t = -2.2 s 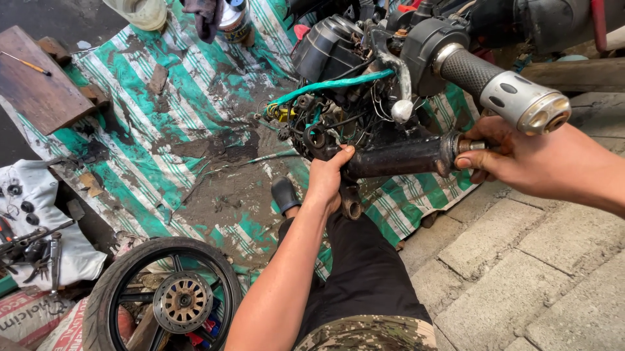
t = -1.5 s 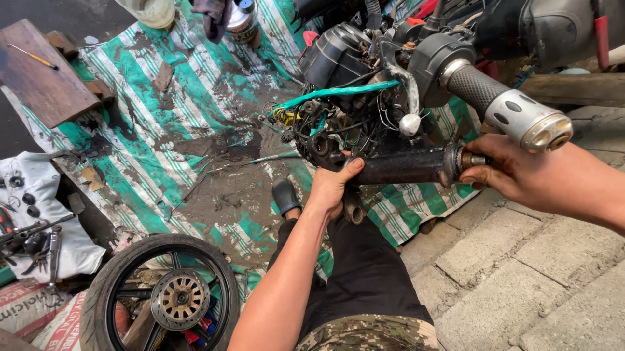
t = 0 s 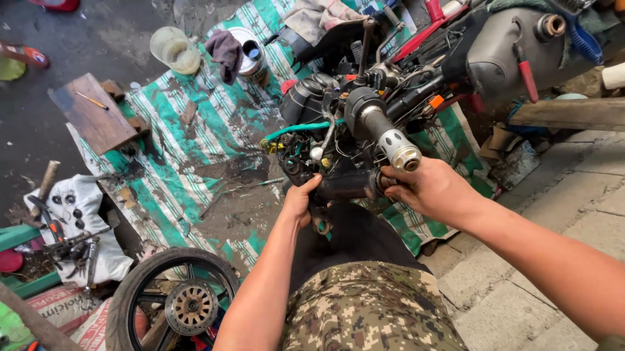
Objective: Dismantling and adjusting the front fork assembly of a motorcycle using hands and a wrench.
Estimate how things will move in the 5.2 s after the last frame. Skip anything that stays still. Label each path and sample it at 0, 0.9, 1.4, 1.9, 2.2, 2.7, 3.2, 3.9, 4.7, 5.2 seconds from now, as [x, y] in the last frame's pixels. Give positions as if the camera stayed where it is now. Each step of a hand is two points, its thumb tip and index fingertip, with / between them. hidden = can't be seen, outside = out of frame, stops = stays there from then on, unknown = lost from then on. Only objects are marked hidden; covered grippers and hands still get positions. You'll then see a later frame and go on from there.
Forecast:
black lower triple clamp with steering stem: [311, 197] [317, 200] [322, 203] [320, 213] [317, 214] [320, 217] [317, 216] [311, 211] stops
metal steering bearing ring nut: [378, 182] [385, 182] [401, 173] hidden hidden hidden hidden [379, 190] stops
left hand: [321, 177]/[318, 175] [320, 177]/[318, 176] [323, 178]/[322, 174] [316, 184]/[324, 192] [318, 186]/[321, 182] [319, 188]/[320, 185] [319, 186]/[318, 184] [317, 187]/[314, 185] stops
right hand: [389, 191]/[386, 173] [387, 188]/[396, 179] [444, 143]/[444, 129] [532, 33]/[560, 19] [534, 33]/[570, 21] [564, 36]/[594, 32] [480, 148]/[480, 145] [392, 187]/[414, 197] [391, 187]/[418, 201] [381, 197]/[396, 189]

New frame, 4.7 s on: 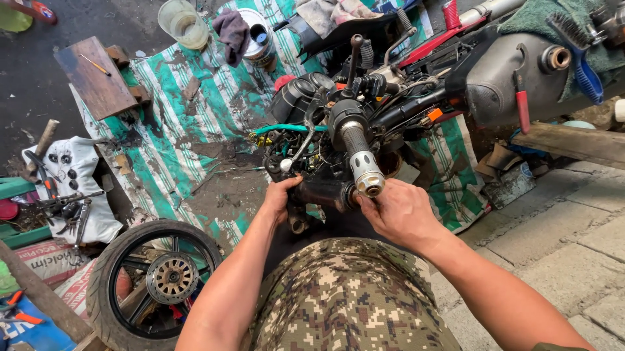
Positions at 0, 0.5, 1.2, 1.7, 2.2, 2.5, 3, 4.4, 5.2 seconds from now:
black lower triple clamp with steering stem: [292, 203] [289, 202] [288, 199] [288, 197] [288, 197] [287, 196] [286, 195] [288, 195] [285, 190]
right hand: [362, 195]/[386, 212] [349, 203]/[366, 198] [348, 199]/[352, 182] [348, 200]/[352, 181] [345, 202]/[349, 180] [345, 202]/[347, 176] [345, 201]/[346, 176] [347, 201]/[346, 180] [348, 198]/[353, 180]

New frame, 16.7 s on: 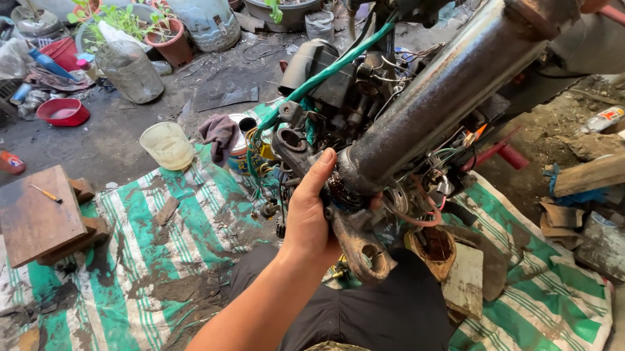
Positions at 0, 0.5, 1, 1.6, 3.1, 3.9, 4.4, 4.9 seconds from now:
black lower triple clamp with steering stem: [334, 205] [336, 209] [343, 182] [307, 235] [303, 240] [288, 258] [282, 219] [276, 213]
metal steering bearing ring nut: hidden hidden hidden outside outside outside [532, 35] [521, 33]
left hand: [326, 143]/[359, 162] [322, 145]/[356, 161] [339, 129]/[373, 138] [296, 190]/[321, 187] [298, 197]/[315, 198] [291, 226]/[305, 220] [292, 197]/[310, 194] [287, 192]/[306, 190]

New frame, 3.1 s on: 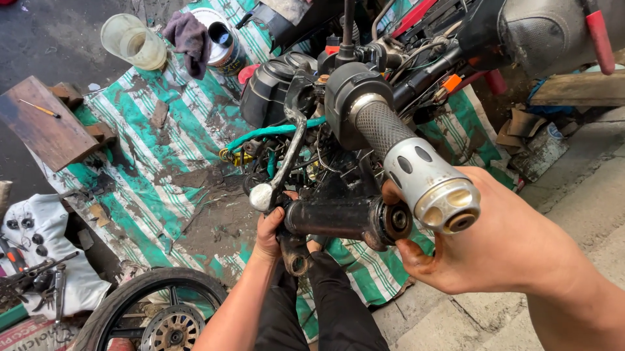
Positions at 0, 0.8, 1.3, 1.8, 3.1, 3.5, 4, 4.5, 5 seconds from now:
black lower triple clamp with steering stem: [287, 237] [280, 232] [273, 226] [269, 225] [275, 224] stops
right hand: [410, 249]/[390, 202] [415, 245]/[390, 196] [419, 246]/[393, 195] [406, 244]/[395, 201] [405, 242]/[393, 197] [426, 243]/[401, 188] [429, 247]/[404, 195] [428, 243]/[407, 185] [414, 240]/[407, 194]

